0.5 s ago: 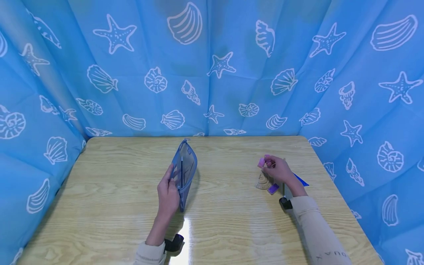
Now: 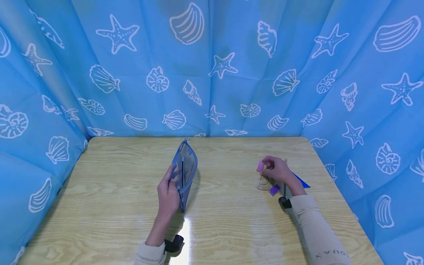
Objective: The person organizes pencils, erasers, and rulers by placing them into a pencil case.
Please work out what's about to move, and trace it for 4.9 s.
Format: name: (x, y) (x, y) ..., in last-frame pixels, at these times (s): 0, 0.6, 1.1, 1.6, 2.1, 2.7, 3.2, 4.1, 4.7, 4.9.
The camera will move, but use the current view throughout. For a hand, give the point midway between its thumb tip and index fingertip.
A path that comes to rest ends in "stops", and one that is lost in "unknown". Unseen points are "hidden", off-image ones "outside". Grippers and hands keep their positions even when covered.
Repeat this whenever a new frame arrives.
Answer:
light pink eraser: (261, 166) (260, 167) (258, 166) (254, 164) (247, 166) (237, 172) (227, 173) (205, 160) (197, 156) (195, 155)
right hand: (264, 166) (261, 167) (260, 167) (256, 164) (249, 166) (239, 171) (230, 172) (209, 161) (201, 156) (199, 155)

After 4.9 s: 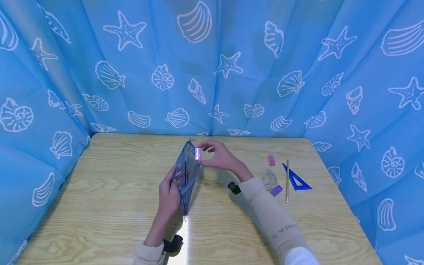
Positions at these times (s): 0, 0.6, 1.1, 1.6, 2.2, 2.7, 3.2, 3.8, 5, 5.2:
light pink eraser: (198, 154) (193, 152) (189, 164) stops
right hand: (202, 154) (197, 151) (198, 150) (208, 153) (223, 163) (241, 169) (257, 168) (272, 161) stops

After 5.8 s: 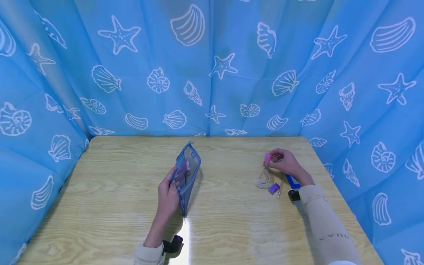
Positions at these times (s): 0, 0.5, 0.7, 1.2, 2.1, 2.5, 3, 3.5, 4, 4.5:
dark pink eraser: (268, 158) (267, 158) (265, 158) (258, 157) (245, 159) (234, 161) (218, 161) (206, 161) (198, 161) (192, 163)
right hand: (269, 159) (269, 158) (266, 158) (261, 159) (247, 160) (237, 162) (222, 162) (210, 162) (203, 162) (197, 162)

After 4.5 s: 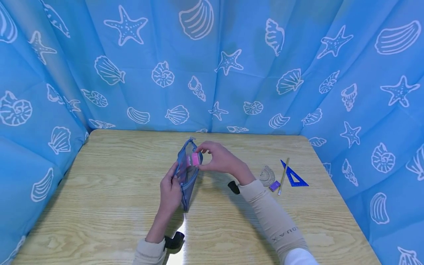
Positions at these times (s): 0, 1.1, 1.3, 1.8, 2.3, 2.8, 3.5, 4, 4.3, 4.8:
dark pink eraser: (195, 159) (187, 176) stops
clear plastic protractor: (266, 176) (266, 176) (266, 176) (266, 176) (266, 176) (266, 176) (262, 175) (255, 173) (251, 172) (247, 172)
right hand: (200, 159) (197, 163) (202, 160) (221, 162) (243, 168) (263, 171) (262, 173) (257, 173) (255, 173) (249, 171)

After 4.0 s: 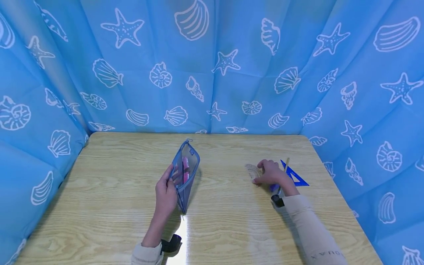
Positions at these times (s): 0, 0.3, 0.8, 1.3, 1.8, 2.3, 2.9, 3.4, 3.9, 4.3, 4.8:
clear plastic protractor: (254, 172) (249, 172) (245, 172) (246, 172) (249, 174) (245, 174) (234, 173) (223, 169) (216, 165) (211, 165) (200, 160)
right hand: (257, 173) (255, 173) (249, 171) (248, 170) (249, 167) (246, 166) (235, 164) (225, 161) (218, 156) (214, 154) (205, 150)

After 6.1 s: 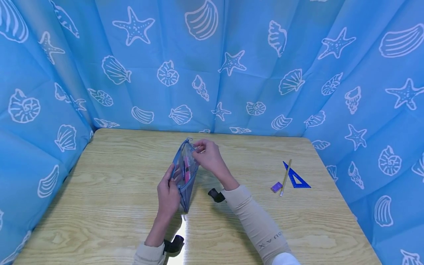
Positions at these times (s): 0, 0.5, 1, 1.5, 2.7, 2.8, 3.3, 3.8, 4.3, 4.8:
clear plastic protractor: (193, 156) (188, 160) (184, 164) hidden hidden hidden hidden hidden hidden hidden
right hand: (197, 149) (193, 152) (190, 155) (198, 150) (246, 169) (250, 171) (267, 177) (276, 182) (278, 187) (277, 188)

